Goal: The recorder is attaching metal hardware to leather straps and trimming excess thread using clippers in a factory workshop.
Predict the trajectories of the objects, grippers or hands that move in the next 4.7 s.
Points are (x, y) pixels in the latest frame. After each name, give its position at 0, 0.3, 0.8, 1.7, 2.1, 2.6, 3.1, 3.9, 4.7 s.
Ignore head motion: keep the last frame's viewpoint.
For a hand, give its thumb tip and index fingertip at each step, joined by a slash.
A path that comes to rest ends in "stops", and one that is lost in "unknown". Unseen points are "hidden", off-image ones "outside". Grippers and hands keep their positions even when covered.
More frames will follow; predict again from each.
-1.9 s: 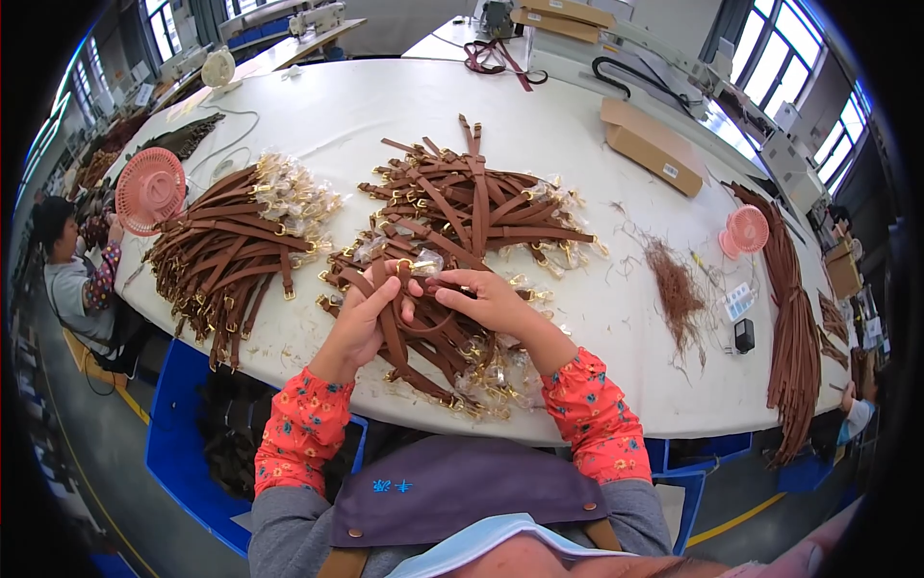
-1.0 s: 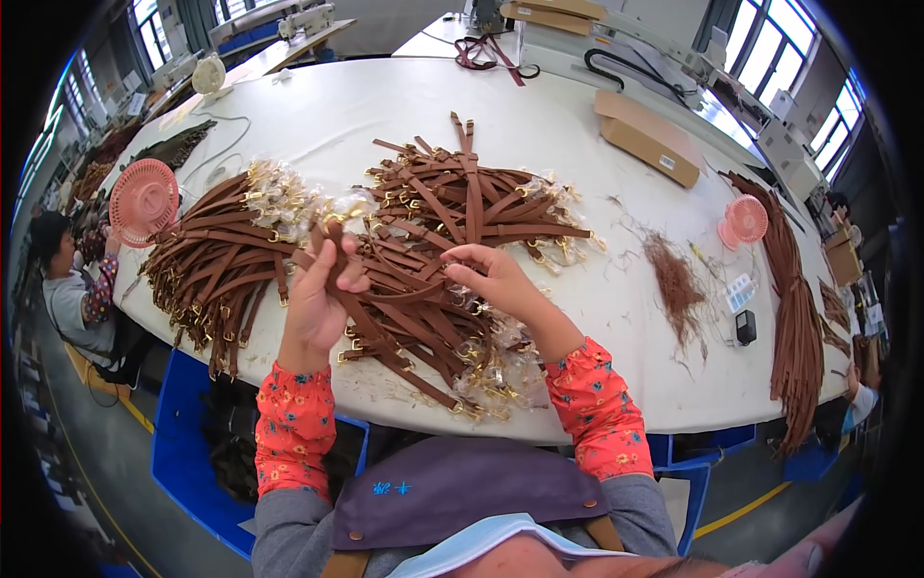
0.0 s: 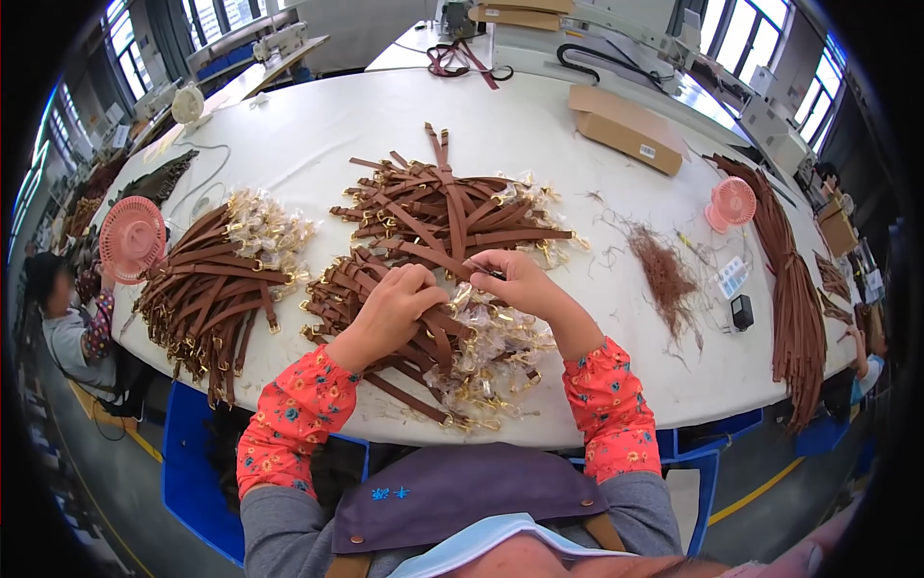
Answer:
small metal thread clippers: (488, 270) (481, 274) (475, 280) (466, 291) (476, 274) (487, 255) (498, 237) (515, 231) (516, 248)
bunch of brown straps with gold clasps: (411, 306) (422, 302) (390, 285) (391, 276) (386, 263) (389, 285) (415, 288) (370, 236) hidden
left hand: (420, 310)/(445, 288) (423, 309)/(448, 278) (403, 279)/(408, 258) (400, 281)/(407, 261) (401, 251)/(402, 260) (386, 287)/(412, 257) (415, 286)/(438, 269) (354, 244)/(353, 206) (471, 285)/(472, 218)
right hand: (470, 282)/(467, 270) (468, 280)/(455, 273) (430, 272)/(415, 283) (445, 265)/(432, 279) (426, 281)/(416, 284) (464, 268)/(470, 255) (487, 248)/(481, 253) (507, 245)/(506, 211) (512, 264)/(512, 246)

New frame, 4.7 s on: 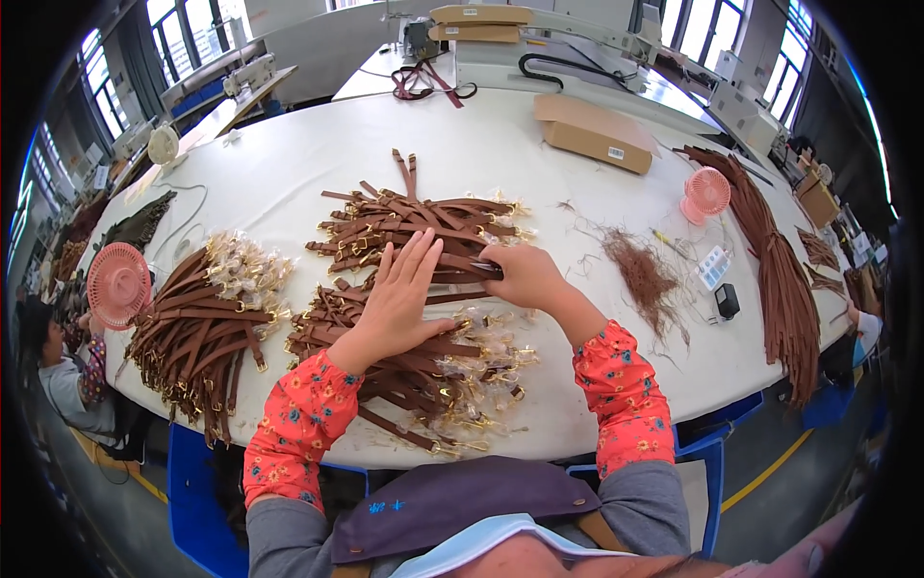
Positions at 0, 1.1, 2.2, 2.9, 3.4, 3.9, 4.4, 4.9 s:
small metal thread clippers: (491, 267) (567, 273) (507, 270) (497, 294) (499, 290) (501, 286) (503, 281) hidden
bunch of brown straps with wrapped clasps: hidden (446, 259) (390, 303) (417, 311) (419, 311) (420, 315) (406, 337) (343, 218)
left hand: (448, 309)/(442, 243) (428, 261)/(448, 241) (403, 301)/(423, 272) (441, 296)/(457, 269) (438, 306)/(451, 285) (445, 301)/(455, 292) (411, 327)/(429, 310) (344, 227)/(345, 199)
right hand: (488, 283)/(487, 265) (555, 270)/(542, 268) (507, 278)/(508, 265) (484, 303)/(477, 290) (496, 265)/(499, 276) (476, 265)/(476, 281) (481, 285)/(472, 276) (471, 297)/(463, 295)

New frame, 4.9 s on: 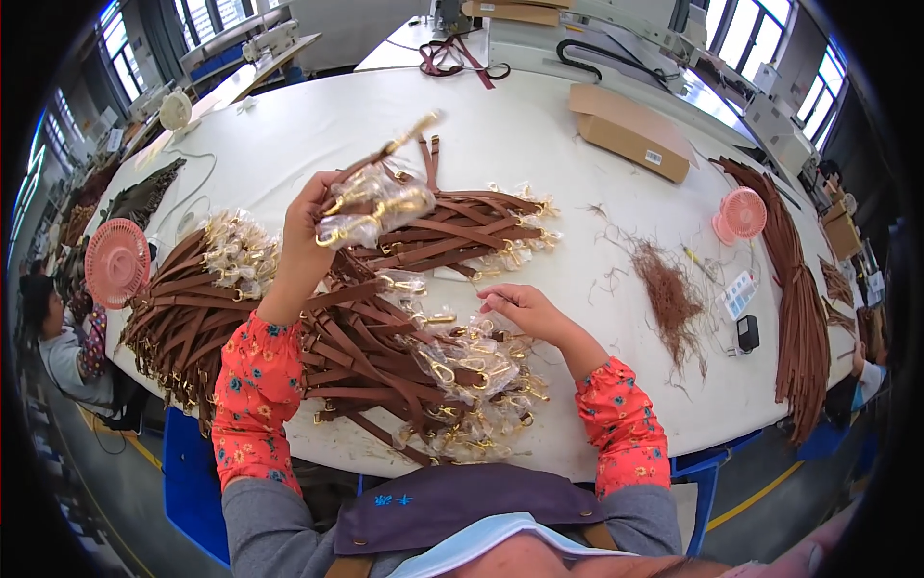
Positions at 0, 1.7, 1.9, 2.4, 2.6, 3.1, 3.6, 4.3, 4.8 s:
small metal thread clippers: hidden hidden hidden hidden hidden hidden (487, 258) (519, 316) (543, 363)
bunch of brown straps with wrapped clasps: (354, 205) (403, 222) (404, 222) (405, 223) (399, 221) (398, 272) (395, 331) hidden hidden
pile of brown straps with wrapped clasps: (411, 368) (411, 368) (411, 368) (411, 368) (411, 368) (411, 368) (408, 363) (427, 267) (439, 254)
loose pile of brown leather straps: (440, 228) (440, 228) (440, 228) (440, 228) (440, 228) (440, 228) (433, 220) (433, 172) (433, 172)
left hand: (353, 220)/(355, 189) (424, 235)/(414, 194) (422, 234)/(412, 193) (423, 236)/(414, 194) (417, 231)/(408, 192) (381, 311)/(396, 251) (384, 427)/(428, 382) (461, 291)/(465, 229) (431, 352)/(459, 312)
right hand: (487, 300)/(479, 296) (430, 269)/(423, 258) (434, 269)/(425, 261) (449, 262)/(433, 260) (429, 280)/(417, 280) (502, 288)/(510, 268) (487, 267)/(481, 225) (538, 247)/(533, 232) (534, 363)/(520, 344)

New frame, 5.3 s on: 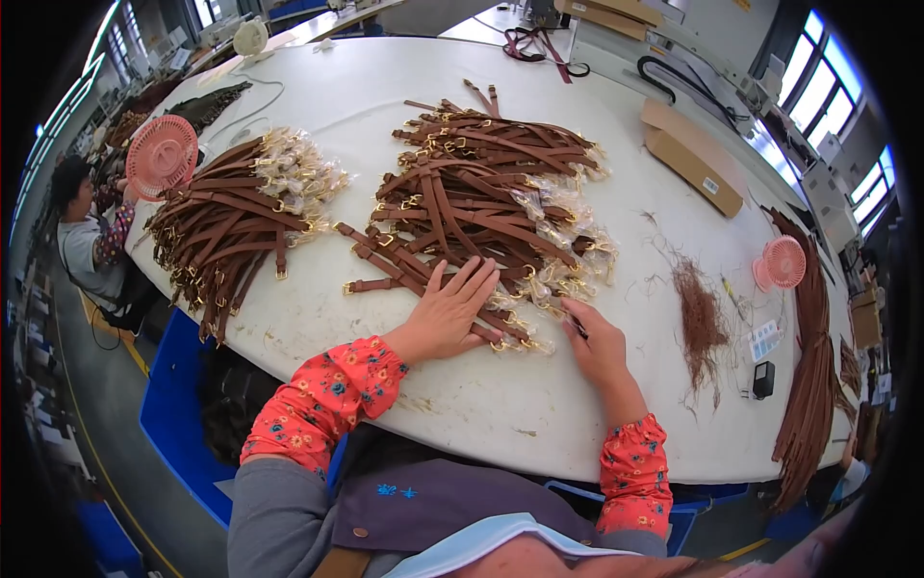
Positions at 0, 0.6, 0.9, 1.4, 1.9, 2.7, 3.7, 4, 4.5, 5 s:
small metal thread clippers: (579, 328) (567, 315) (552, 308) (556, 305) (552, 305) (562, 314) (541, 291) (551, 325) (542, 336) (527, 362)
brown leather strap with gold clasp: hidden hidden hidden hidden hidden hidden hidden (445, 285) (408, 310) (418, 310)
left hand: (497, 340)/(498, 275) (513, 302)/(524, 261) (512, 285)/(522, 273) (505, 280)/(492, 276) (214, 191)/(198, 183) (207, 144)/(212, 152) (523, 247)/(533, 233) (460, 304)/(474, 293) (440, 333)/(457, 316) (479, 340)/(484, 337)
right hand: (564, 330)/(562, 308) (547, 314)/(554, 293) (540, 305)/(544, 280) (550, 299)/(543, 279) (551, 305)/(542, 287) (557, 314)/(550, 296) (525, 291)/(530, 279) (525, 323)/(524, 316) (524, 336)/(521, 312) (514, 370)/(517, 351)

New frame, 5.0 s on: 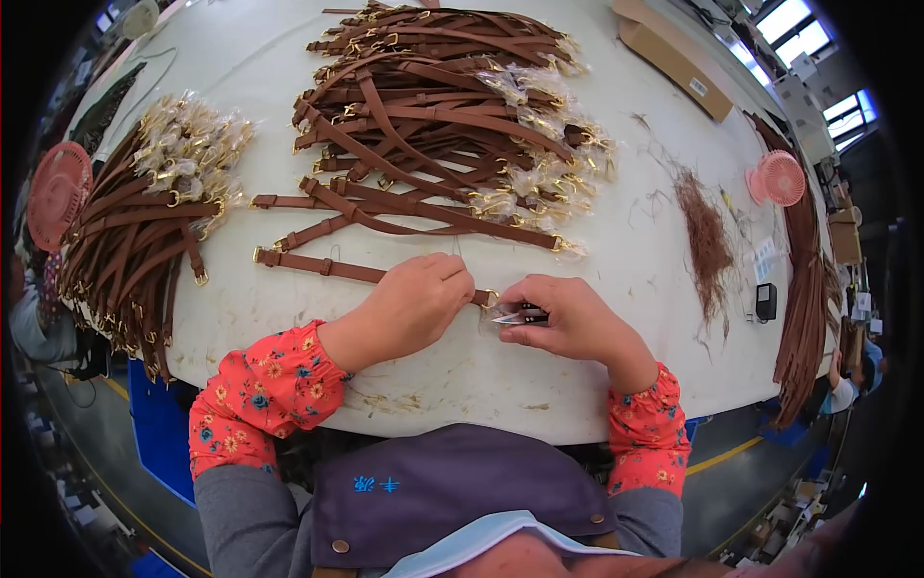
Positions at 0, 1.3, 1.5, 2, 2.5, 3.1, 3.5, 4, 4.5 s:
small metal thread clippers: (521, 316) (484, 301) (482, 301) (483, 301) (474, 303) (472, 304) (472, 304) (505, 307) (510, 336)
left hand: (457, 297)/(463, 293) (462, 300)/(465, 292) (462, 300)/(465, 292) (451, 290)/(458, 274) (456, 303)/(461, 294) (453, 307)/(456, 301) (452, 308)/(454, 298) (444, 303)/(454, 288) (442, 315)/(449, 302)
right hand: (507, 330)/(507, 303) (498, 310)/(502, 302) (507, 312)/(507, 306) (496, 311)/(498, 298) (490, 312)/(501, 307) (497, 313)/(496, 307) (502, 315)/(496, 308) (497, 325)/(504, 296) (511, 341)/(497, 321)

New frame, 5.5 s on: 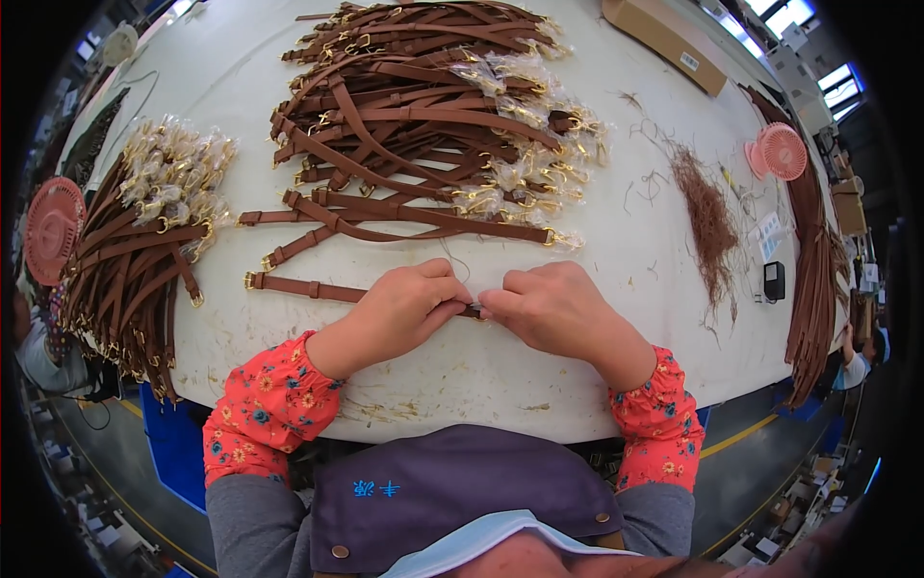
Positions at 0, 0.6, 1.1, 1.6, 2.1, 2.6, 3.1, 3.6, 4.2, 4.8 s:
small metal thread clippers: (475, 306) (475, 307) (474, 309) (518, 272) (561, 236) (540, 287) (509, 310) (523, 302) (487, 309) (486, 310)
brown leather strap with gold clasp: (365, 296) (364, 297) (364, 298) (366, 297) (369, 307) (366, 338) stops
brown leather strap with gold clasp: (429, 218) (429, 218) (429, 218) (429, 218) (428, 218) (418, 265) (402, 279) (389, 274) stops
left hand: (454, 309)/(470, 294) (458, 304)/(459, 296) (450, 307)/(463, 297) (454, 307)/(456, 298) (434, 314)/(449, 299) (428, 274)/(421, 259) (436, 305)/(444, 279) (468, 309)/(482, 295) (465, 308)/(475, 300) (465, 307)/(467, 299)
right hand: (494, 314)/(504, 307) (496, 311)/(502, 307) (484, 315)/(502, 307) (491, 313)/(496, 311) (537, 258)/(547, 215) (530, 304)/(518, 285) (503, 325)/(489, 300) (513, 311)/(511, 293) (503, 314)/(512, 309) (505, 310)/(510, 308)

